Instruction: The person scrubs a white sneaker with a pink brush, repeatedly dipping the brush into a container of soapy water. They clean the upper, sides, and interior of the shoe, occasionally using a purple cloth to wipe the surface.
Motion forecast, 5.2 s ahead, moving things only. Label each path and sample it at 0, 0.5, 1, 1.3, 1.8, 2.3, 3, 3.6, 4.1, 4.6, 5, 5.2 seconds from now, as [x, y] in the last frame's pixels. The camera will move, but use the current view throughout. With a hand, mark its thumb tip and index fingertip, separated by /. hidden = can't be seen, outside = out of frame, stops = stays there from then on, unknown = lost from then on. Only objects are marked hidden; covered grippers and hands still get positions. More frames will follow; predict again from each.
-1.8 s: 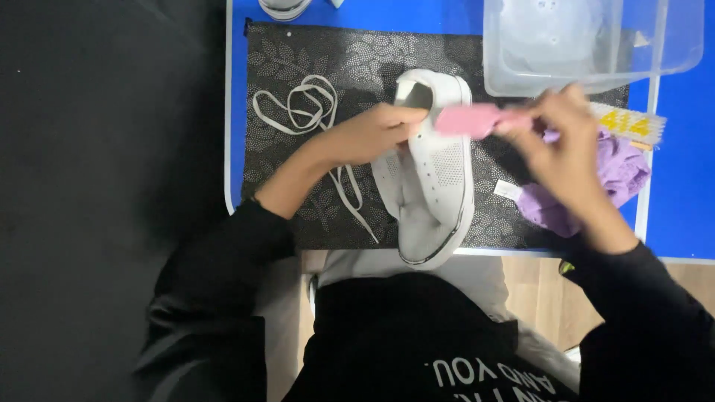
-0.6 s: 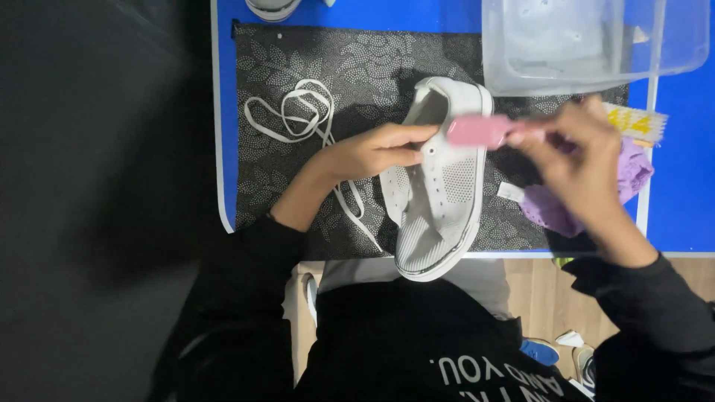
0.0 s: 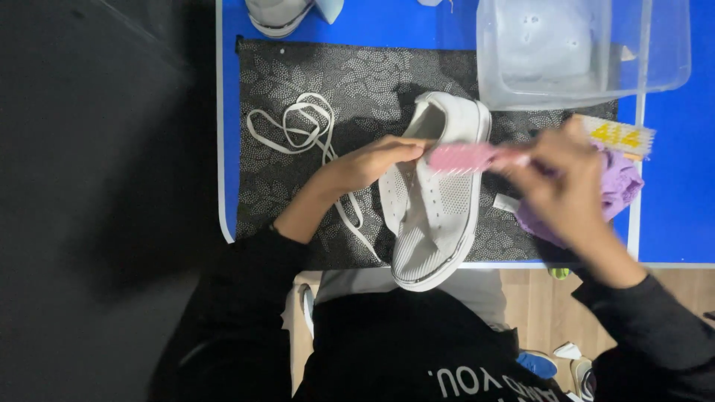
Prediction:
pink brush: [480, 157] [500, 142] [494, 150] [494, 155] [508, 139] [506, 130] [482, 154] [486, 173] [486, 168] [505, 127] [507, 125] [483, 180]
left hand: [419, 149]/[449, 146] [422, 157]/[447, 142] [419, 152]/[437, 145] [427, 160]/[451, 143] [427, 163]/[453, 151] [424, 166]/[441, 137] [419, 161]/[434, 131] [423, 164]/[440, 136] [429, 165]/[455, 142] [423, 160]/[439, 135] [421, 158]/[430, 134] [416, 153]/[425, 131]
right hand: [494, 159]/[495, 162] [510, 148]/[519, 140] [502, 154]/[512, 144] [508, 156]/[513, 146] [519, 145]/[530, 135] [515, 139]/[525, 147] [495, 157]/[516, 172] [496, 185]/[496, 177] [500, 178]/[499, 177] [510, 135]/[517, 136] [506, 143]/[517, 149] [498, 188]/[495, 185]

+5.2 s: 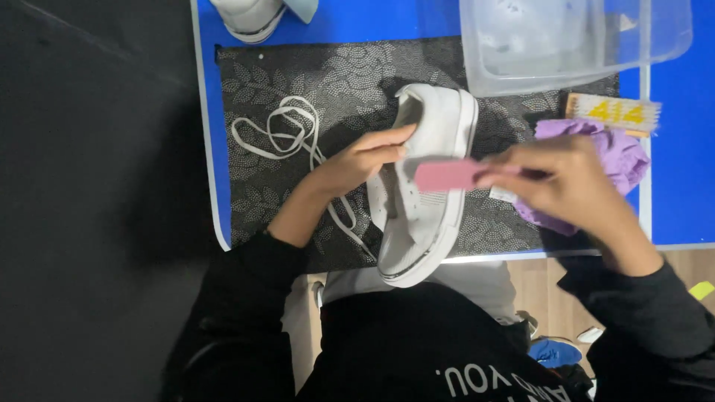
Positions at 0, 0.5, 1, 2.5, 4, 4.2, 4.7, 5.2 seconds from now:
white sneaker: [426, 188] [428, 185] [432, 189] [405, 132] stops
pink brush: [469, 174] [465, 174] [473, 164] hidden [647, 55] [627, 65] [462, 142] [467, 151]
left hand: [402, 150]/[411, 126] [409, 147]/[420, 123] [417, 161]/[435, 135] [372, 111]/[370, 86] [383, 123]/[368, 137] [382, 118]/[393, 126] [382, 117]/[386, 125] [385, 116]/[397, 107]
right hand: [485, 181]/[483, 178] [488, 178]/[481, 183] [496, 174]/[498, 161] [610, 23]/[603, 38] [646, 96]/[670, 62] [624, 103]/[677, 53] [493, 156]/[481, 128] [482, 158]/[479, 148]

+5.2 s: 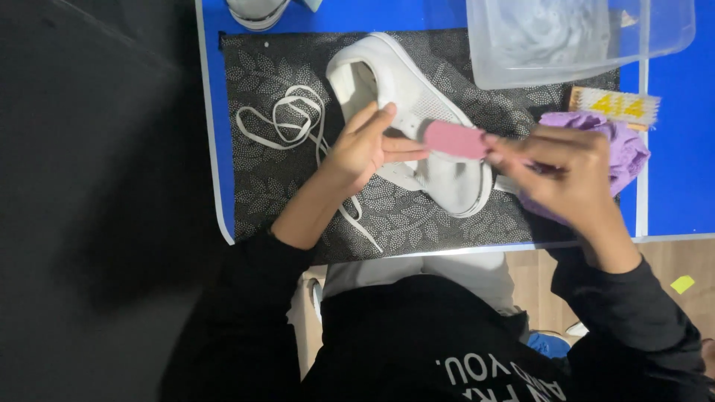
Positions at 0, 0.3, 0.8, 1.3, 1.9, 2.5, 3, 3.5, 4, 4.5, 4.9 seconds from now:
white sneaker: [409, 123] [412, 125] [420, 125] [421, 124] [401, 135] [403, 139] stops
pink brush: [478, 144] [471, 137] [483, 136] [489, 130] [488, 146] [481, 134] [463, 141] [443, 126] [462, 130] [477, 144] [478, 145]
left hand: [395, 108]/[406, 100] [395, 111]/[406, 110] [406, 118]/[420, 104] [406, 113]/[407, 116] [381, 126]/[355, 132] [370, 133]/[358, 147] [381, 112]/[383, 118] [376, 118]/[381, 124] [371, 123]/[379, 123] stops
right hand: [494, 150]/[489, 141] [490, 147]/[488, 136] [491, 147]/[487, 140] [502, 147]/[499, 136] [526, 159]/[498, 146] [484, 143]/[486, 138] [462, 148]/[468, 140] [454, 133]/[463, 131] [467, 138]/[476, 138] [476, 144]/[488, 151] [479, 147]/[489, 151]

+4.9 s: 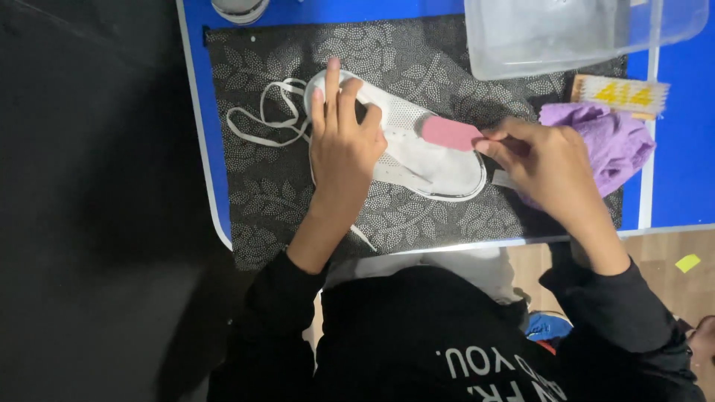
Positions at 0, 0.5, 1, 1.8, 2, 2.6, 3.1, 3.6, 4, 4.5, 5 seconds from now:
pink brush: [471, 137] [481, 139] [471, 147] [471, 136] [432, 108] [464, 132] [462, 144] [484, 135] [450, 117] [469, 150] [462, 139]
left hand: [363, 119]/[370, 120] [363, 120]/[371, 118] [365, 123]/[370, 117] [360, 124]/[368, 120] [362, 125]/[368, 122] [360, 125]/[368, 124] [363, 125]/[369, 122] [359, 131]/[370, 127] [357, 134]/[367, 132] [361, 129]/[369, 130] [367, 132]/[372, 130]
right hand: [473, 140]/[483, 143] [483, 145]/[495, 148] [470, 155]/[476, 154] [471, 142]/[482, 143] [435, 116]/[454, 120] [466, 140]/[480, 147] [468, 152]/[489, 159] [483, 143]/[506, 148] [452, 125]/[478, 134] [472, 150]/[487, 152] [461, 142]/[488, 157]

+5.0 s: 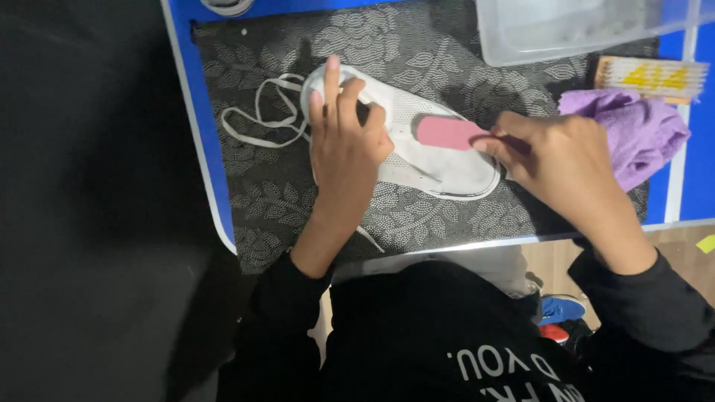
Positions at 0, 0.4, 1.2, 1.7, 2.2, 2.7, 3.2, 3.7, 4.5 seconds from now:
pink brush: [471, 135] [477, 143] [484, 131] [458, 129] [461, 113] [442, 109] [429, 112] [429, 111] [457, 129]
right hand: [470, 139]/[500, 154] [479, 149]/[498, 150] [480, 137]/[508, 143] [460, 135]/[489, 138] [455, 124]/[499, 129] [436, 117]/[474, 123] [436, 119]/[469, 124] [433, 121]/[466, 123] [453, 134]/[487, 142]

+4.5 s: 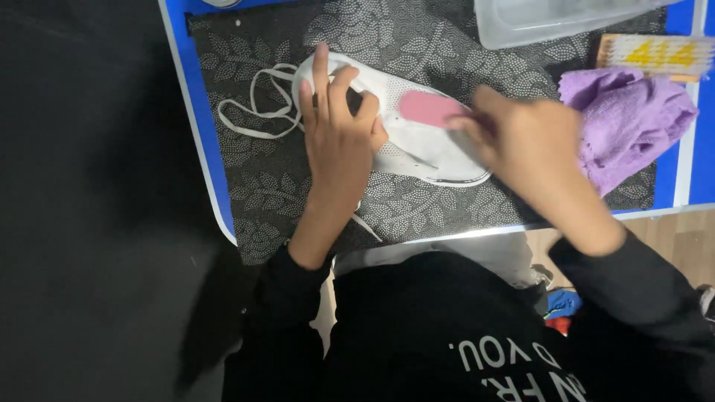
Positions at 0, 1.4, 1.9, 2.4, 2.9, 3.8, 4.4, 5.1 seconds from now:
white sneaker: [394, 121] [396, 121] [397, 122] [394, 123] [396, 114] [436, 122] [419, 112] [421, 109]
pink brush: [454, 113] [468, 102] [442, 113] [439, 105] [537, 105] [585, 152] [494, 139] [496, 79]
left hand: [364, 120]/[370, 118] [361, 115]/[366, 114] [357, 114]/[369, 112] [360, 117]/[363, 116] [370, 98]/[334, 106] [422, 84]/[426, 92] [396, 64]/[389, 88] [406, 53]/[391, 81]
right hand: [450, 118]/[485, 126] [460, 111]/[504, 118] [434, 117]/[472, 122] [435, 109]/[472, 108] [543, 111]/[567, 135] [599, 160]/[603, 178] [500, 149]/[502, 132] [513, 94]/[518, 58]

